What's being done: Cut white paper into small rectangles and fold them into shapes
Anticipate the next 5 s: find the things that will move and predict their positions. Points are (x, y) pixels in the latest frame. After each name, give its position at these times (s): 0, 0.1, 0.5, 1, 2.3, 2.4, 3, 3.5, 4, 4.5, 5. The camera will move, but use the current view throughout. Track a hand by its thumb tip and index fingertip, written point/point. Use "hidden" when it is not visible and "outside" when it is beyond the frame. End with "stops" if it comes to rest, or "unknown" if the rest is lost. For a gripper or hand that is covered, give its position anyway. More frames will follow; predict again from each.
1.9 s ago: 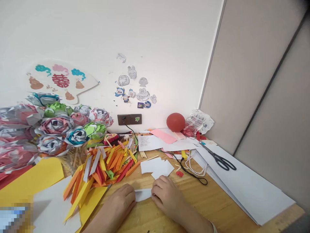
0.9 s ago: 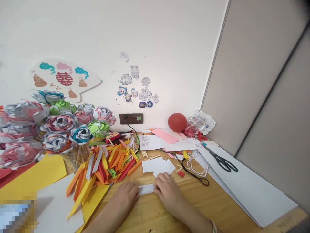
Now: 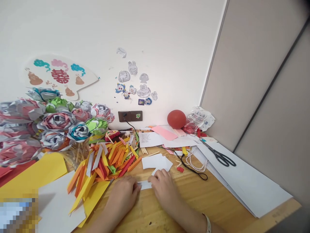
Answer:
left hand: (137, 184)/(136, 191) (137, 184)/(136, 191) (137, 185)/(135, 191) (139, 188)/(141, 189) (138, 185)/(137, 190) (139, 186)/(136, 192) (139, 192)/(139, 198) (141, 190)/(141, 194) (140, 188)/(140, 191) (138, 191)/(134, 197) (136, 192)/(129, 198)
right hand: (151, 185)/(151, 185) (147, 190)/(146, 189) (163, 186)/(155, 186) (151, 190)/(149, 187) (151, 185)/(153, 186) (150, 185)/(153, 185) (152, 191)/(153, 190) (153, 191)/(150, 184) (154, 188)/(154, 192) (156, 188)/(153, 190) (158, 184)/(160, 188)

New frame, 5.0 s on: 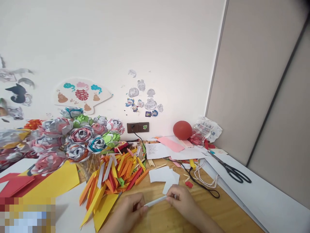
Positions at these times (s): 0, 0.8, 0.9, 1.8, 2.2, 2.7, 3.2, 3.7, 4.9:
folded white paper strip: (155, 202) (111, 167) (114, 166) stops
white paper rectangle: (172, 180) (171, 181) (170, 185) (170, 181) (166, 186) (165, 189) (163, 192) (158, 190) (158, 213)
left hand: (145, 207)/(138, 213) (111, 173)/(105, 163) (111, 174)/(107, 163) (139, 198)/(145, 191) (139, 201)/(146, 195) (138, 199)/(144, 197) (137, 201)/(144, 200) (145, 200)/(147, 182) (149, 221)/(153, 196)
right hand: (167, 199)/(169, 205) (169, 193)/(163, 190) (171, 193)/(164, 184) (169, 197)/(169, 177) (169, 198)/(166, 179) (166, 197)/(162, 185) (162, 204)/(160, 194) (165, 190)/(163, 185) (165, 202)/(160, 201)

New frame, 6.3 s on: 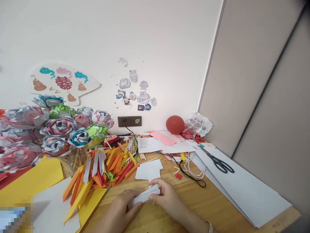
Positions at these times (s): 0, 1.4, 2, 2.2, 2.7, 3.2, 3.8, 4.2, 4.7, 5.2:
white paper rectangle: (146, 195) (148, 192) (145, 208) (144, 208) (143, 200) (143, 199) (141, 206) (141, 207) (139, 201) (134, 183)
left hand: (141, 204)/(145, 198) (140, 191)/(134, 196) (142, 208)/(138, 209) (138, 209)/(139, 212) (135, 198)/(132, 203) (139, 197)/(133, 205) (142, 209)/(135, 220) (138, 214)/(137, 223) (138, 204)/(131, 213) (134, 184)/(130, 201)
right hand: (150, 198)/(148, 186) (152, 189)/(153, 184) (142, 220)/(146, 218) (141, 223)/(147, 219) (146, 204)/(147, 212) (145, 208)/(146, 210) (144, 215)/(147, 217) (145, 214)/(146, 214) (150, 194)/(150, 196) (157, 177)/(154, 176)

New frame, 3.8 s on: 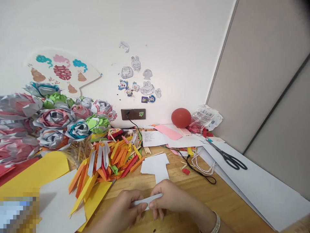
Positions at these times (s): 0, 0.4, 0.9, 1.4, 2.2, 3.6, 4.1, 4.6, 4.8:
white paper rectangle: (147, 201) (147, 203) (145, 196) (140, 178) (143, 187) (150, 193) (151, 190) (151, 189) (152, 188)
left hand: (148, 204)/(142, 215) (144, 209)/(143, 218) (144, 200)/(137, 208) (139, 179)/(135, 196) (141, 187)/(142, 193) (148, 207)/(149, 214) (149, 202)/(146, 206) (151, 199)/(147, 204) (150, 199)/(146, 204)
right hand: (150, 211)/(153, 213) (151, 210)/(153, 210) (156, 190)/(156, 191) (163, 172)/(160, 171) (154, 178)/(154, 182) (155, 209)/(155, 207) (154, 203)/(156, 202) (156, 199)/(156, 201) (155, 206)/(154, 211)

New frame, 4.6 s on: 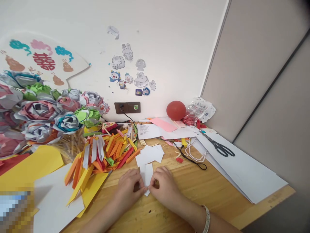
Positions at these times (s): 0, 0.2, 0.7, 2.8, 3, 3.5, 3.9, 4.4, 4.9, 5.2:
white paper rectangle: (147, 177) (147, 176) (147, 178) (142, 175) (141, 174) (146, 179) (146, 181) (146, 179) stops
left hand: (146, 186)/(142, 190) (145, 186)/(142, 191) (145, 187)/(142, 190) (141, 178)/(141, 170) (142, 179)/(141, 168) (132, 184)/(142, 185) (139, 191)/(142, 197) (145, 187)/(143, 191) stops
right hand: (151, 186)/(151, 187) (150, 192)/(149, 196) (156, 193)/(152, 193) (145, 186)/(146, 191) (148, 183)/(150, 187) (149, 189)/(149, 190) (149, 192)/(151, 191) (148, 188)/(150, 186) (148, 184)/(150, 185) (150, 181)/(151, 183)

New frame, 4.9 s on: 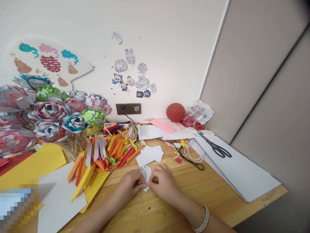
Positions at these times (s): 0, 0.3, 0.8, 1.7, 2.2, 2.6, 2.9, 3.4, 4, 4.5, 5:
left hand: (146, 185)/(143, 189) (147, 185)/(143, 188) (144, 184)/(142, 185) (137, 175)/(142, 170) (134, 178)/(141, 168) (135, 183)/(141, 173) (137, 181)/(141, 172) (140, 180)/(139, 187) (141, 178)/(138, 183) (140, 178)/(134, 184) (137, 179)/(132, 184)
right hand: (148, 183)/(149, 184) (150, 180)/(150, 182) (150, 193)/(150, 195) (150, 196)/(151, 196) (154, 185)/(155, 181) (154, 180)/(156, 180) (155, 180)/(157, 183) (157, 182)/(157, 183) (151, 180)/(151, 176) (164, 185)/(154, 185) (168, 185)/(156, 186)

